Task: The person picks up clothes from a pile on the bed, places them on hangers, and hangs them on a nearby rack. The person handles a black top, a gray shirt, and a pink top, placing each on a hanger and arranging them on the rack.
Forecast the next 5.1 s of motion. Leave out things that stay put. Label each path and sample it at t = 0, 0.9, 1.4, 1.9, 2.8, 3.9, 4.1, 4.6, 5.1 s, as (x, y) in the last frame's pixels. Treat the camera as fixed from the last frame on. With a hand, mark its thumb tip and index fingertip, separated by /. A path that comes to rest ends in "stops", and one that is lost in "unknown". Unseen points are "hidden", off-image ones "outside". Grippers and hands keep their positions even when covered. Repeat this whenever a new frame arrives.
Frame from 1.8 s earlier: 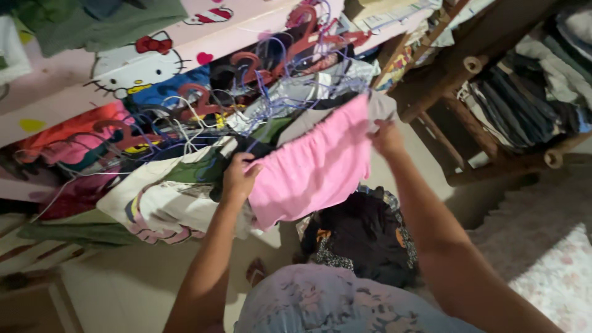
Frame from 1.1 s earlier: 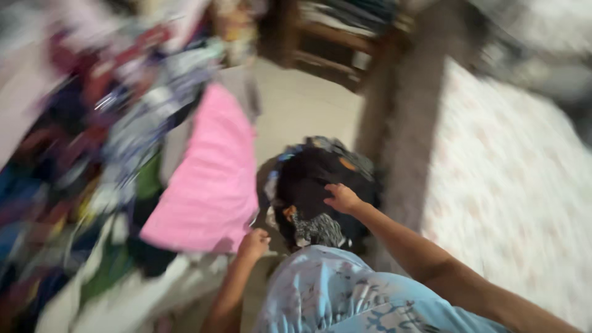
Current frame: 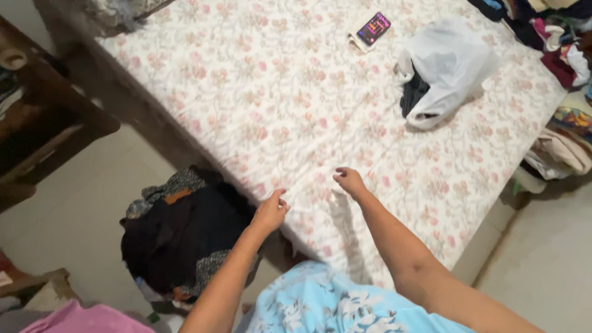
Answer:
white plastic bag: (447, 69) (447, 69) (428, 63) (432, 64) (388, 110) (379, 147) (377, 152) (372, 155) (380, 149)
bunch of black hangers: (413, 95) (413, 95) (413, 95) (413, 95) (344, 138) (299, 147) (291, 153) (291, 163) (301, 156)
bunch of red, teal and black hangers: hidden hidden hidden hidden (385, 121) (354, 148) (349, 153) stops
left hand: (287, 206)/(283, 191) (322, 146)/(320, 134) (323, 150)/(322, 140) (327, 147)/(327, 138) (336, 148)/(325, 119) (277, 158)/(285, 144) (267, 171)/(274, 156) (266, 179)/(272, 168) (284, 171)/(288, 163)
right hand: (332, 174)/(334, 167) (383, 108)/(391, 107) (384, 105)/(392, 102) (395, 103)/(397, 105) (403, 125)/(409, 123) (341, 128)/(347, 120) (350, 131)/(361, 123) (340, 192)/(343, 190) (354, 191)/(352, 191)

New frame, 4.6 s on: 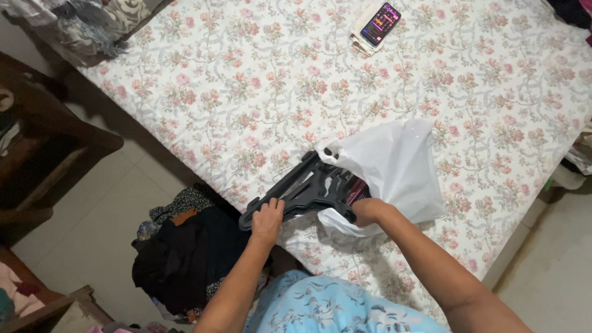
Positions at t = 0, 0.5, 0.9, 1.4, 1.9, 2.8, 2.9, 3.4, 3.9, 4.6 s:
white plastic bag: (390, 174) (402, 170) (409, 177) (396, 176) (399, 159) (402, 180) (399, 175) (415, 176) (432, 153) (434, 158)
bunch of black hangers: (301, 191) (315, 188) (333, 186) (331, 197) (298, 153) (271, 127) (263, 125) (302, 114) (334, 109) (334, 109)
bunch of red, teal and black hangers: (357, 191) (357, 191) (357, 191) (357, 191) (357, 191) (375, 181) (385, 190) (416, 158) (402, 168) (392, 173)
left hand: (275, 219)/(280, 205) (294, 210)/(299, 200) (314, 202)/(316, 190) (286, 211)/(286, 198) (257, 196)/(259, 181) (261, 163)/(263, 159) (243, 163)/(245, 158) (288, 151)/(291, 145) (344, 150)/(341, 134) (384, 199)/(387, 193)
right hand: (358, 223)/(361, 218) (374, 222)/(372, 221) (364, 212)/(357, 209) (384, 197)/(386, 191) (378, 183)/(386, 178) (374, 188)/(386, 180) (400, 186)/(411, 184) (449, 157)/(460, 147) (415, 200)/(416, 199) (386, 181)/(398, 173)

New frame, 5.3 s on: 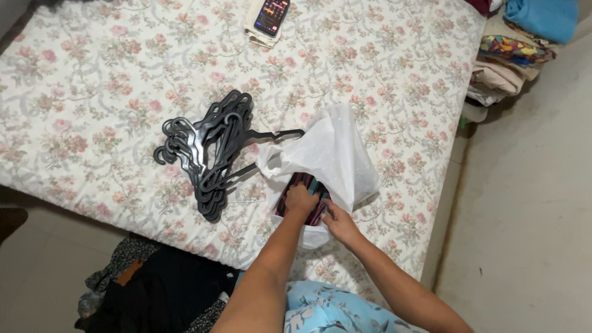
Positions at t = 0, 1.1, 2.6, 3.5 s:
white plastic bag: (331, 162) (316, 164) (307, 159) (334, 145)
bunch of red, teal and black hangers: (303, 197) (299, 202) (272, 193) (285, 196)
left hand: (320, 195)/(302, 186) (313, 178)/(297, 168) (259, 205)/(254, 203) (252, 215)/(255, 212)
right hand: (321, 214)/(324, 198) (293, 256)/(288, 244) (338, 218)/(339, 217) (355, 155)/(358, 140)

